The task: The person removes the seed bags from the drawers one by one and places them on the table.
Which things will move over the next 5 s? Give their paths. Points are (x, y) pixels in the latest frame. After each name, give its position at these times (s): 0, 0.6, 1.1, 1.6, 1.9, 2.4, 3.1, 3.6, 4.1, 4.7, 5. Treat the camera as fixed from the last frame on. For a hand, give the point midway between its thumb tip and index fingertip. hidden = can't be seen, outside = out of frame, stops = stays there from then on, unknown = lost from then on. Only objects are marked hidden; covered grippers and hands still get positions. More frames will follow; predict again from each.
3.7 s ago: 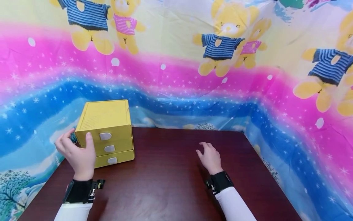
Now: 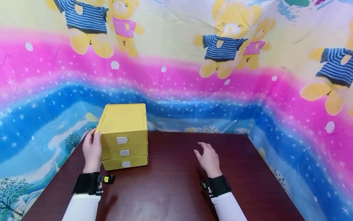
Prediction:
yellow three-drawer cabinet: (124, 134) (135, 134) (144, 134) (153, 135) (158, 135) (168, 135) stops
yellow drawer with white handle: (122, 139) (134, 139) (143, 139) (151, 139) (157, 140) (167, 140) (172, 140) stops
left hand: (96, 129) (110, 128) (120, 127) (130, 127) (136, 128) (147, 128) (151, 129) (151, 129) (151, 130) (149, 132) (148, 132)
right hand: (197, 147) (195, 145) (194, 143) (193, 143) (192, 143) (194, 139) stops

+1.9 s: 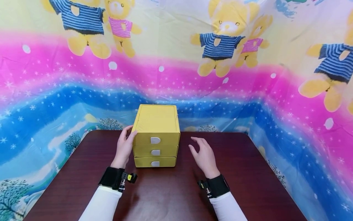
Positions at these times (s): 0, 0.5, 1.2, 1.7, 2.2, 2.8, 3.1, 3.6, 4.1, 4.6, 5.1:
yellow three-drawer cabinet: (157, 134) (167, 134) (171, 135) (170, 135) (169, 135) stops
yellow drawer with white handle: (156, 139) (166, 139) stops
left hand: (135, 128) (146, 128) (150, 128) (150, 129) (149, 130) (147, 132) (147, 132) (147, 132) (147, 134) (146, 136) (145, 137)
right hand: (190, 142) (193, 138) (193, 137) (193, 137) (192, 137) (192, 137) (192, 137) (192, 137) (190, 138) (171, 141) (168, 144)

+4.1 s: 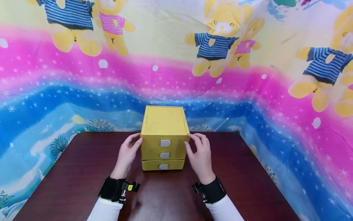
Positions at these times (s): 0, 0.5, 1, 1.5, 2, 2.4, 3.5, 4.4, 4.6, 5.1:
yellow drawer with white handle: (165, 142) (165, 142) (164, 142) (164, 146) (165, 152) (166, 155) stops
green and white seed bag: hidden hidden hidden (162, 145) (162, 145) (162, 145) (162, 145) (162, 145) (162, 145) (154, 149)
right hand: (187, 139) (167, 143) (164, 145) (165, 151) (165, 161) (166, 167) (168, 168) (174, 159) (169, 159) (168, 161)

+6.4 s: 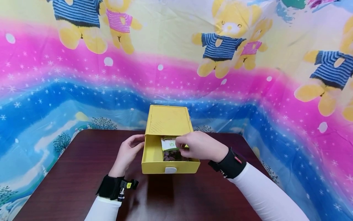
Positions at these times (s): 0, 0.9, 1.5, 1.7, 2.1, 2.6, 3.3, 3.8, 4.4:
green and white seed bag: (171, 144) (175, 138) (183, 134) (190, 128) (209, 117) (221, 116) (210, 134) (203, 145) (200, 150)
right hand: (181, 151) (185, 141) (197, 127) (208, 119) (228, 109) (236, 109) (218, 129) (208, 142) (204, 158)

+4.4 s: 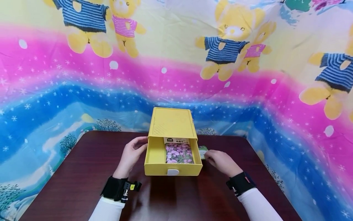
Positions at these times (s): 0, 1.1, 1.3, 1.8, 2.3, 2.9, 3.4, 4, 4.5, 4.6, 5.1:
green and white seed bag: (202, 152) (203, 154) (203, 154) (203, 154) (203, 155) (206, 165) stops
right hand: (207, 161) (200, 170) (202, 172) (202, 175) (200, 173) (206, 142) (188, 142) (173, 164) (172, 166) stops

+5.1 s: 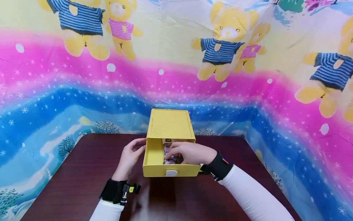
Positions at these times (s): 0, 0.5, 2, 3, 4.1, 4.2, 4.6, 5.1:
pink flower seed bag: (173, 155) (172, 154) (169, 145) (177, 140) (200, 119) (202, 118) (212, 116) (216, 120)
right hand: (170, 167) (170, 165) (174, 152) (182, 132) (215, 106) (218, 104) (228, 103) (229, 108)

